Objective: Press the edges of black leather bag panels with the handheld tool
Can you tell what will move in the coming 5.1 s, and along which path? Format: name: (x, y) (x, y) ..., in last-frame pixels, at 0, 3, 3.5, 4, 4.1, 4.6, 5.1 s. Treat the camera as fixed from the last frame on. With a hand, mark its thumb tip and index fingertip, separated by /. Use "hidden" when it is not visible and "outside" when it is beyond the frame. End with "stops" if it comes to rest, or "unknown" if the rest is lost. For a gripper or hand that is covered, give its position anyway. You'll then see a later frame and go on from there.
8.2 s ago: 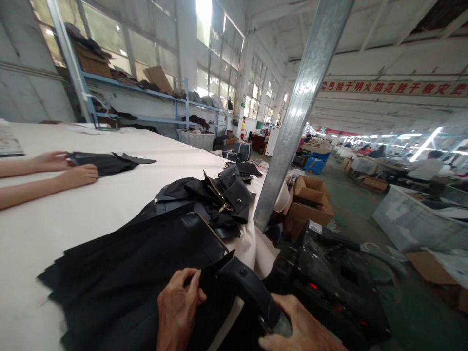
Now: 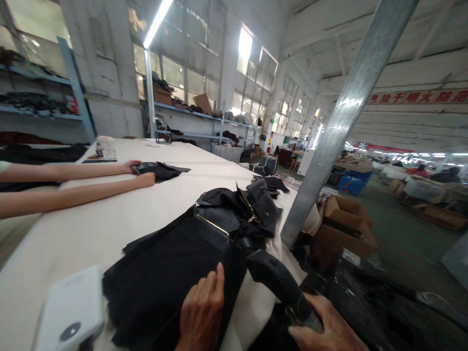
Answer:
black handheld pressing tool: (282, 285) (334, 300) (309, 299) (289, 298) (282, 298) (294, 291) (272, 299)
black leather bag panel: (175, 283) (212, 278) (194, 282) (189, 280) (186, 273) (184, 271) (177, 272)
left hand: (205, 290)/(219, 266) (199, 199)/(197, 186) (218, 323)/(242, 301) (213, 277)/(216, 268) (224, 271)/(224, 255) (230, 295)/(235, 295) (231, 301)/(237, 298)
right hand: (294, 326)/(290, 307) outside/(329, 329) unknown

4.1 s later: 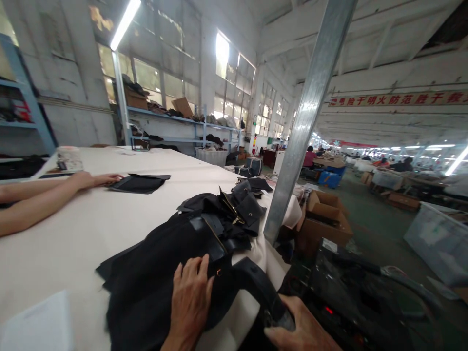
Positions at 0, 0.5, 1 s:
black handheld pressing tool: (261, 290) (272, 282) (253, 293)
left hand: (207, 275)/(207, 259) (214, 297)/(220, 296) (217, 303)/(222, 299)
right hand: (271, 334)/(268, 323) (282, 320)/(279, 315) (265, 333)/(264, 314)

